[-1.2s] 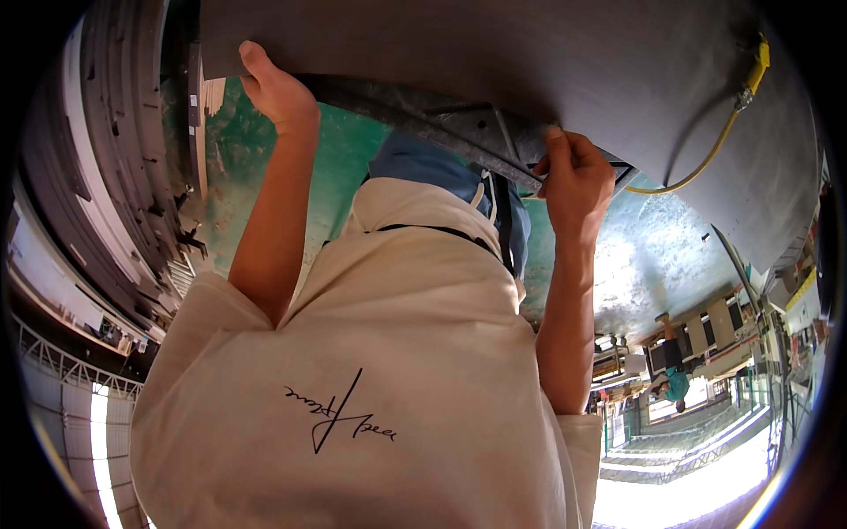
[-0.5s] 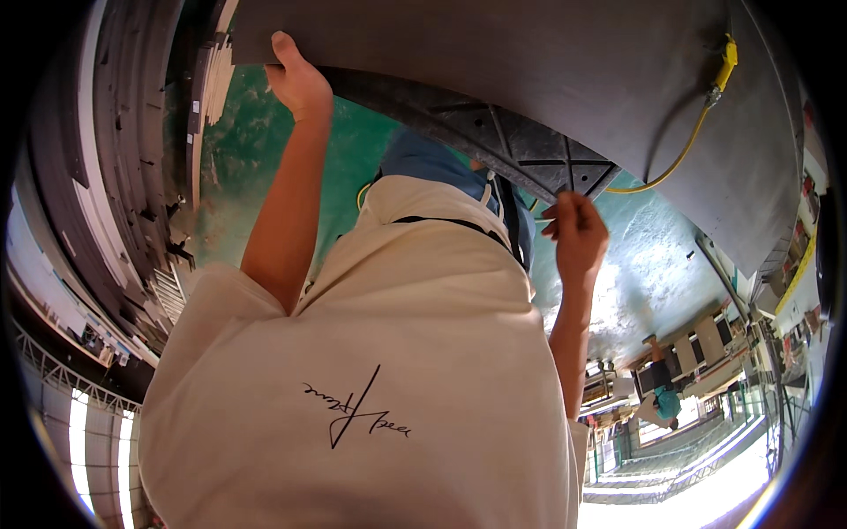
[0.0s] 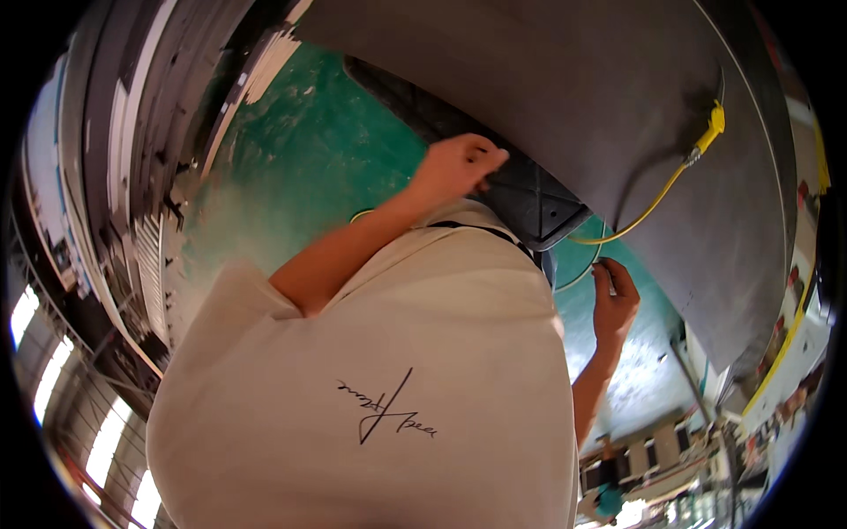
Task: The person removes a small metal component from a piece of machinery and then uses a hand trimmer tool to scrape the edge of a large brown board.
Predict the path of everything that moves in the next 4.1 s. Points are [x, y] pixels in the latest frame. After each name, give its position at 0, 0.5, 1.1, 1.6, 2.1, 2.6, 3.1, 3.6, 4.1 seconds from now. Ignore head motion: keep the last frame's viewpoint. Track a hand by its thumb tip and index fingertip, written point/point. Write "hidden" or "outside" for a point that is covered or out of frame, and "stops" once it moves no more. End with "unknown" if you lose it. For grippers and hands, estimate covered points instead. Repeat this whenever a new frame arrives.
small flat metal scraper blade: hidden [635, 233] [496, 130] [498, 138] [581, 147] [545, 125] [523, 133] [536, 123] [596, 162]
left hand: [503, 154]/[494, 158] [503, 131]/[505, 140] [421, 258]/[423, 257] [476, 272]/[477, 275] [528, 154]/[522, 162] [485, 144]/[492, 148] [464, 142]/[480, 146] [466, 141]/[482, 143] [482, 149]/[490, 159]
right hand: [600, 269]/[603, 260] [626, 227]/[623, 214] [515, 121]/[505, 116] [519, 126]/[509, 127] [578, 144]/[575, 133] [553, 129]/[553, 121] [529, 139]/[531, 131] [537, 128]/[539, 119] [600, 157]/[598, 145]

